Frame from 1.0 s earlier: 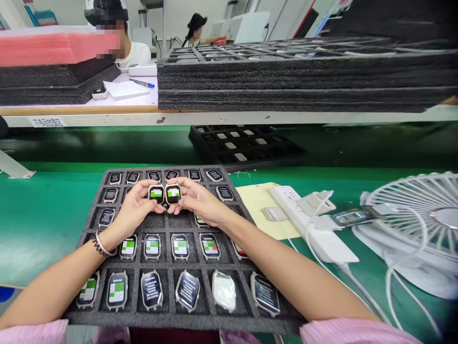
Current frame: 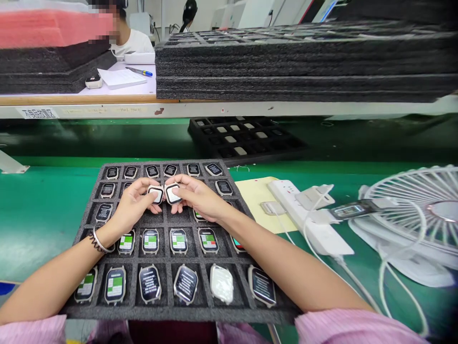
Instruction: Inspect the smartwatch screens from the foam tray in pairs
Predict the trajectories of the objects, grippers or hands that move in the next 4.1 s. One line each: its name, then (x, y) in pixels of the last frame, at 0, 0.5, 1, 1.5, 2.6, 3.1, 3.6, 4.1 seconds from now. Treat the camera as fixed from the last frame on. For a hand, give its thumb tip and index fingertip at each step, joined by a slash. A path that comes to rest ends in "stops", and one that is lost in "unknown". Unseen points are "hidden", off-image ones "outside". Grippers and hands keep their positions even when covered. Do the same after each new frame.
right hand: (169, 193)/(167, 185) (171, 196)/(167, 183) (172, 198)/(168, 180) (171, 191)/(169, 180) (168, 192)/(166, 185) (172, 200)/(168, 180) (169, 190)/(167, 180) (172, 202)/(166, 178)

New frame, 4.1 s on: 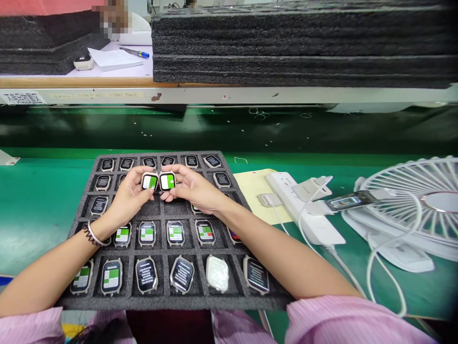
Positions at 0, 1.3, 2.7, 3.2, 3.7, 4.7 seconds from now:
silver square smartwatch: (150, 182) (151, 181) (152, 181) (154, 180) (151, 186) (150, 206)
silver square smartwatch: (167, 181) (172, 180) (173, 179) (173, 178) (173, 182) (174, 204)
left hand: (159, 190)/(152, 172) (155, 186)/(152, 172) (154, 184)/(152, 172) (156, 192)/(154, 169) (157, 182)/(153, 178) (159, 208)/(155, 191)
right hand: (169, 195)/(163, 170) (169, 190)/(166, 172) (167, 188)/(168, 173) (173, 192)/(168, 169) (169, 178)/(168, 173) (183, 184)/(178, 174)

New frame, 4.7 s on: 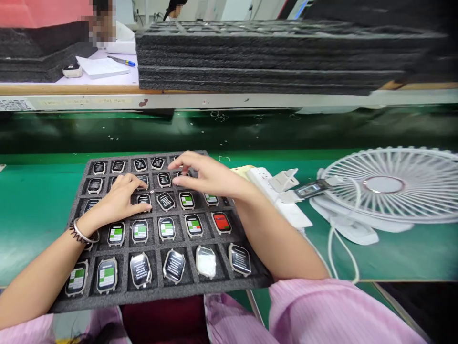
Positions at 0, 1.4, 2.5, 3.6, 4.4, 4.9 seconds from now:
silver square smartwatch: (187, 200) (143, 176) (148, 184) (144, 184) (144, 180) (140, 177)
silver square smartwatch: (211, 199) (176, 179) (167, 177) (167, 176) (165, 173) (175, 172)
left hand: (152, 206)/(148, 190) (152, 187)/(143, 169) (144, 177)/(149, 168) (145, 182)/(146, 172) (152, 189)/(147, 163) unknown
right hand: (173, 181)/(168, 173) (178, 195)/(172, 169) (163, 167)/(162, 169) (164, 183)/(161, 169) (165, 183)/(159, 164) unknown

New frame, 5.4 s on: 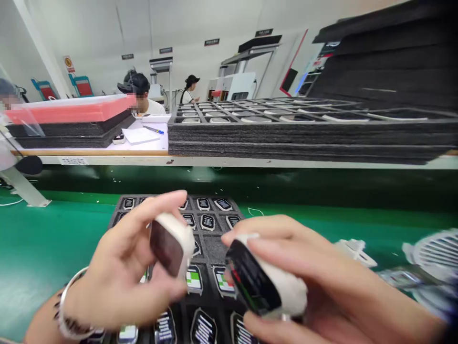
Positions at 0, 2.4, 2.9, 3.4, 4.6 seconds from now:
silver square smartwatch: (172, 247) hidden hidden (151, 194) (181, 213)
silver square smartwatch: (263, 280) hidden hidden hidden (202, 215)

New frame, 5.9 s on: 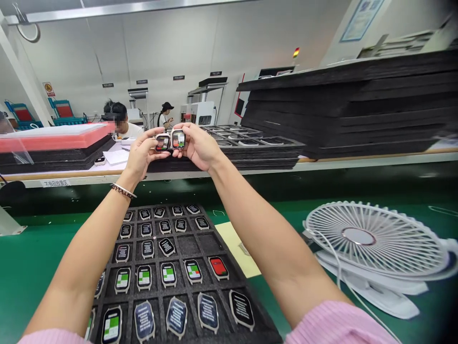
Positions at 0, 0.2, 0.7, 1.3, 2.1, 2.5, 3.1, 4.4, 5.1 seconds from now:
silver square smartwatch: (162, 142) (161, 145) (160, 143) (160, 144) (152, 200) (148, 227) stops
silver square smartwatch: (178, 140) (177, 138) (177, 138) (178, 137) (178, 201) (167, 223) stops
left hand: (158, 143)/(162, 130) (157, 148)/(160, 134) (161, 154)/(160, 130) (168, 152)/(160, 129) (158, 210)/(153, 184) (156, 229)/(149, 217) (154, 231)/(149, 219) (150, 236)/(148, 217) (153, 233)/(149, 218)
right hand: (180, 127)/(176, 128) (179, 126)/(175, 128) (178, 147)/(173, 129) (178, 149)/(173, 128) (179, 211)/(172, 190) (167, 228)/(161, 213) (162, 229)/(160, 216) (167, 234)/(160, 216) (164, 235)/(161, 217)

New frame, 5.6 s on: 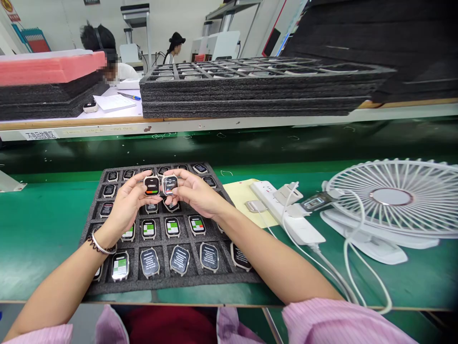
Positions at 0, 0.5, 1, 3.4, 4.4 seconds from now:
silver square smartwatch: (151, 185) (151, 185) (161, 185) hidden hidden
silver square smartwatch: (170, 184) (172, 184) (184, 175) hidden hidden
silver square smartwatch: (102, 238) (102, 238) (102, 238) (102, 238) (88, 206)
silver square smartwatch: (128, 231) (128, 231) (128, 231) (128, 231) (134, 203)
left hand: (149, 185)/(150, 172) (148, 182)/(150, 173) (172, 198)/(162, 176) unknown
right hand: (170, 193)/(165, 176) (168, 188)/(166, 176) (185, 187)/(180, 165) (184, 218)/(180, 211) (136, 218)/(133, 198)

